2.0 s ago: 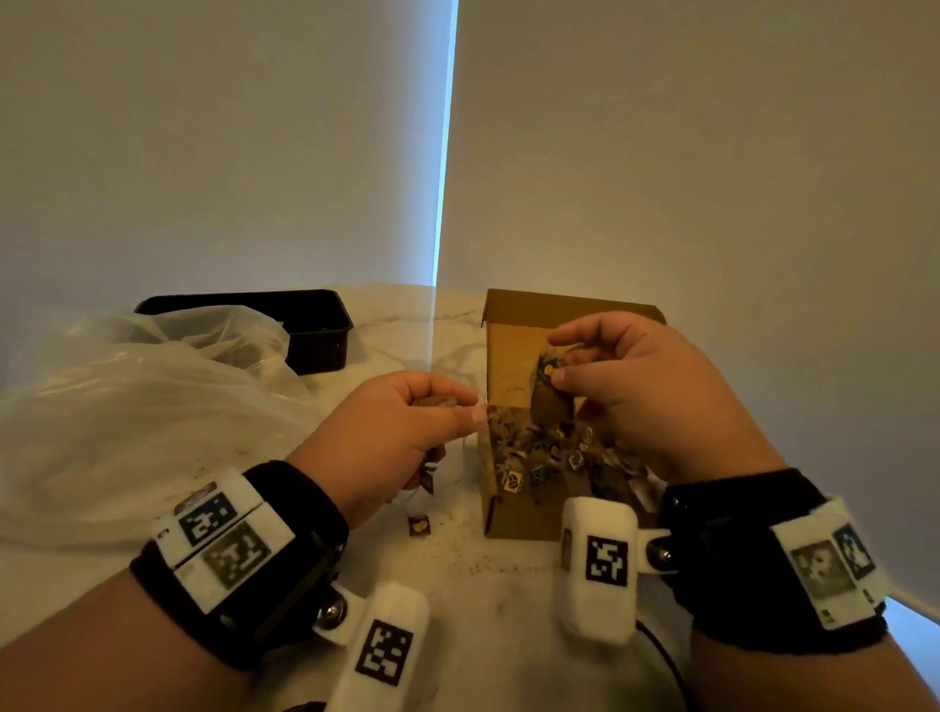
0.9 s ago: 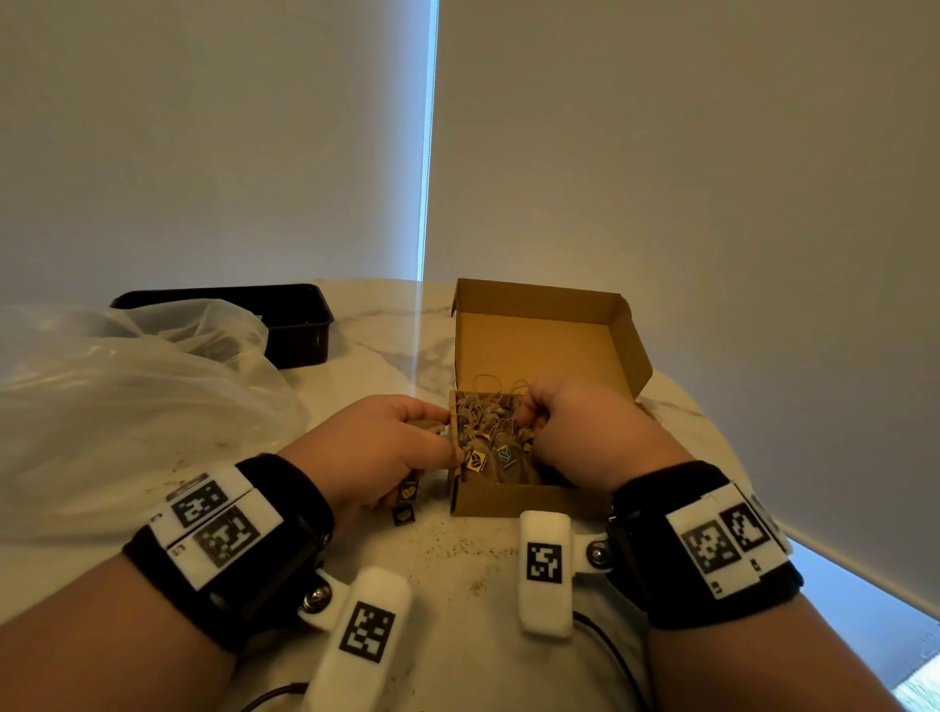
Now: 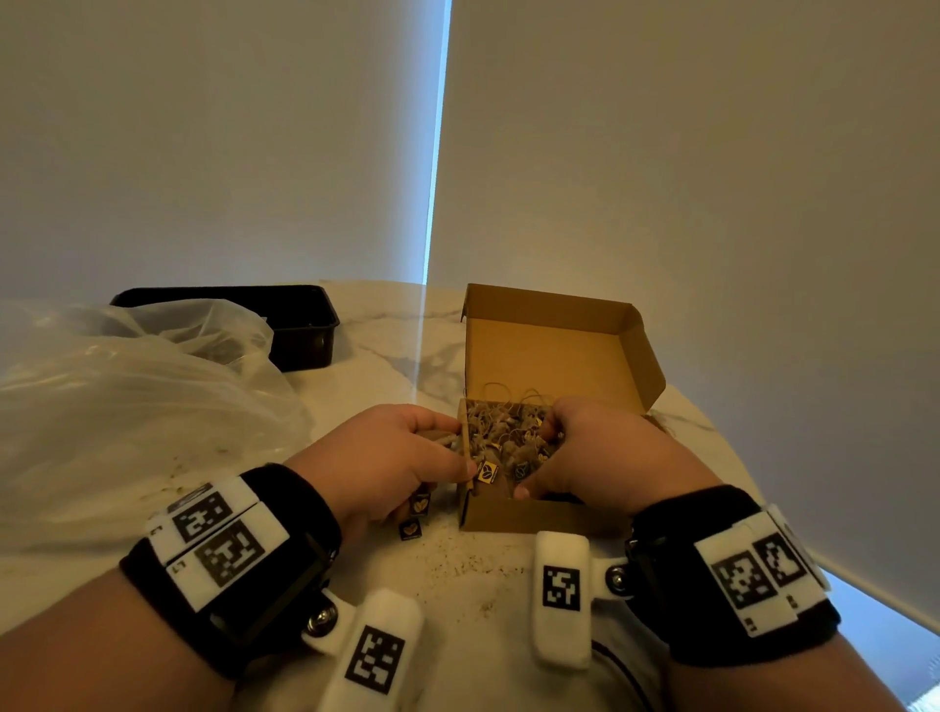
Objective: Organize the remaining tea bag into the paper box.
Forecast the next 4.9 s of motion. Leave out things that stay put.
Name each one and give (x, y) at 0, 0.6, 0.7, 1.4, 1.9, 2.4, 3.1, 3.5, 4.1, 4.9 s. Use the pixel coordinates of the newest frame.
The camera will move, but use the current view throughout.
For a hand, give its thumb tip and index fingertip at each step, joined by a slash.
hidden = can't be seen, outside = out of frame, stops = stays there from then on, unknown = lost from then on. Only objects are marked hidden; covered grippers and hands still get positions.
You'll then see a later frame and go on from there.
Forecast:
brown tea bag: hidden (423, 413) (439, 415) (508, 377) (519, 365) (548, 343) (542, 395) (559, 368) (543, 373) (488, 418)
brown tea bag: hidden (401, 444) (407, 449) (388, 414) hidden hidden hidden hidden hidden hidden
brown tea bag with yellow tag: hidden (377, 471) (375, 476) (369, 453) hidden hidden hidden hidden hidden hidden
left hand: (474, 461)/(473, 422) (405, 324)/(463, 378) (400, 312)/(482, 376) (390, 323)/(428, 366) (447, 378)/(447, 390) (490, 405)/(506, 400) (415, 337)/(446, 368) (434, 374)/(459, 415) (408, 348)/(437, 370) (466, 372)/(470, 413)
right hand: (510, 493)/(536, 435) (489, 395)/(496, 365) (458, 405)/(453, 371) (520, 375)/(507, 370) (526, 358)/(513, 352) (551, 349)/(534, 326) (546, 383)/(500, 366) (557, 344)/(522, 307) (553, 357)/(515, 312) (484, 383)/(479, 380)

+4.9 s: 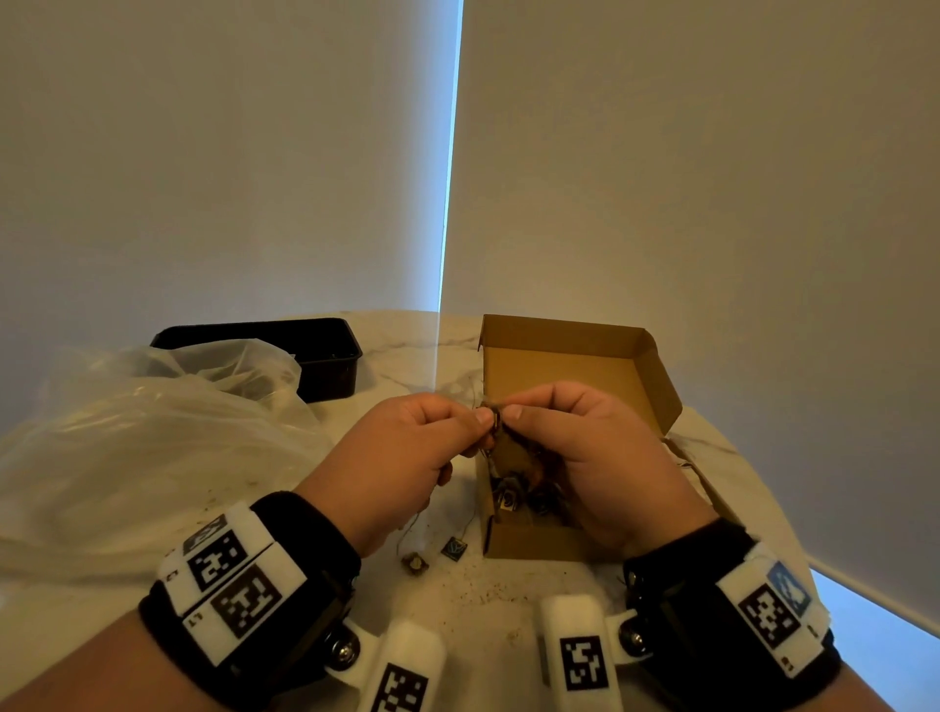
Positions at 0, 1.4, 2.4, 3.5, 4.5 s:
brown tea bag: (508, 448) (574, 495) hidden hidden hidden
brown tea bag: hidden hidden (459, 442) (525, 401) (553, 403)
left hand: (486, 404)/(491, 444) (514, 502)/(496, 471) (431, 346)/(486, 368) (510, 449)/(520, 447) (465, 437)/(479, 440)
right hand: (503, 415)/(499, 412) (576, 497)/(572, 486) (489, 408)/(484, 397) (553, 379)/(529, 377) (564, 391)/(543, 344)

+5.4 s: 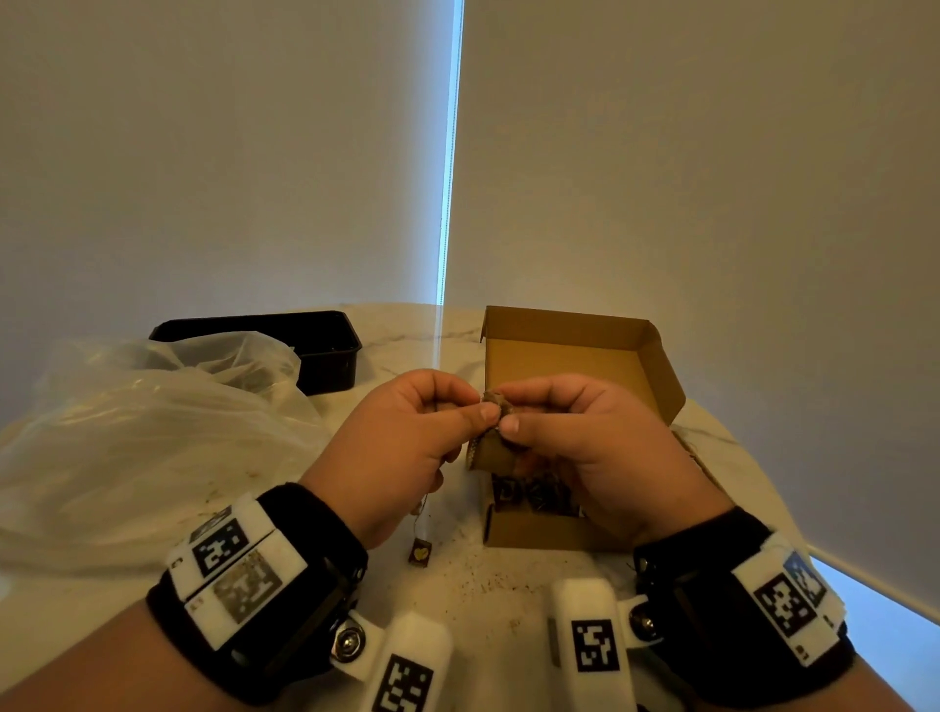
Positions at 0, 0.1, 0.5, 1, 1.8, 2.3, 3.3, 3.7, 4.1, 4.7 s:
brown tea bag: (492, 437) (501, 445) (618, 464) (604, 480) hidden hidden hidden hidden hidden hidden
brown tea bag with yellow tag: hidden hidden hidden hidden (418, 472) (429, 461) (529, 461) (541, 411) (523, 419) (497, 443)
left hand: (490, 409)/(481, 406) (493, 411)/(486, 410) (502, 462)/(484, 415) (501, 483)/(493, 431) (406, 339)/(476, 382) (386, 318)/(463, 371) (428, 365)/(454, 392) (437, 408)/(454, 412) (458, 420)/(462, 422) (488, 404)/(475, 393)
right hand: (505, 429)/(495, 398) (507, 432)/(499, 404) (618, 439)/(602, 428) (610, 462)/(601, 465) (507, 423)/(501, 418) (469, 442)/(430, 415) (509, 414)/(473, 413) (542, 383)/(499, 352) (534, 398)/(508, 355) (507, 421)/(493, 396)

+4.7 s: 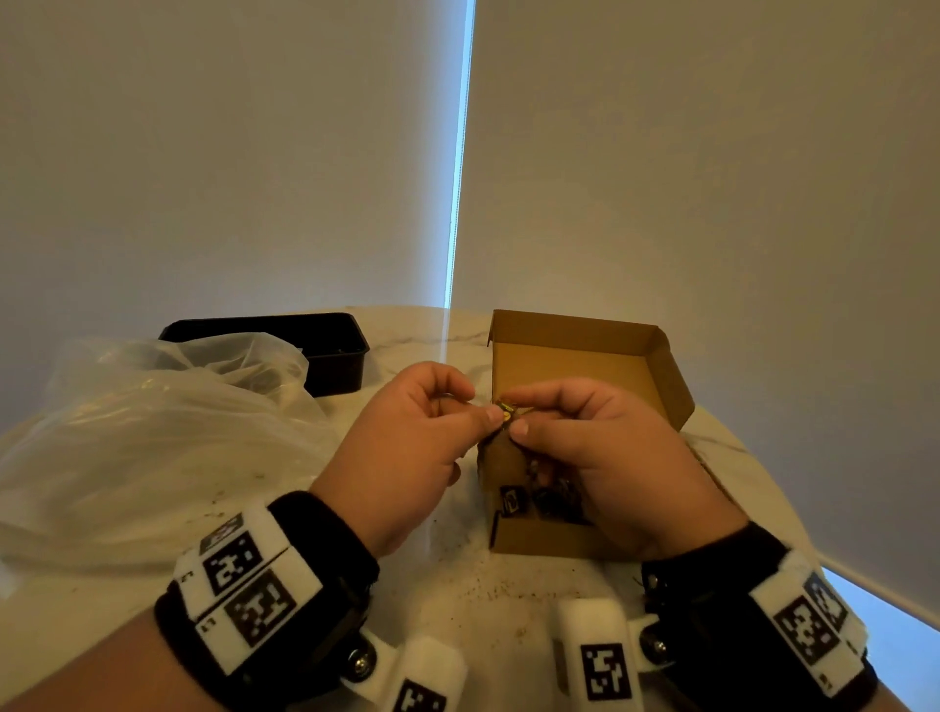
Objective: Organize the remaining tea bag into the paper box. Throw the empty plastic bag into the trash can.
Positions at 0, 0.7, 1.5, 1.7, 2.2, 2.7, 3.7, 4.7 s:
brown tea bag with yellow tag: (505, 449) (556, 492) (551, 496) (562, 497) hidden hidden hidden hidden
clear plastic bag: (169, 443) (169, 443) (169, 443) (169, 443) (169, 443) (169, 443) (270, 408) outside
left hand: (496, 409)/(483, 398) (519, 498)/(514, 442) (518, 491)/(512, 436) (497, 441)/(489, 410) (514, 506)/(498, 446) (331, 337)/(372, 328) (246, 363)/(263, 404) (925, 306)/outside
right hand: (516, 427)/(501, 401) (542, 483)/(539, 462) (556, 487)/(539, 452) (584, 414)/(577, 414) (541, 502)/(573, 481) (448, 402)/(466, 393) (307, 407)/(271, 407) outside

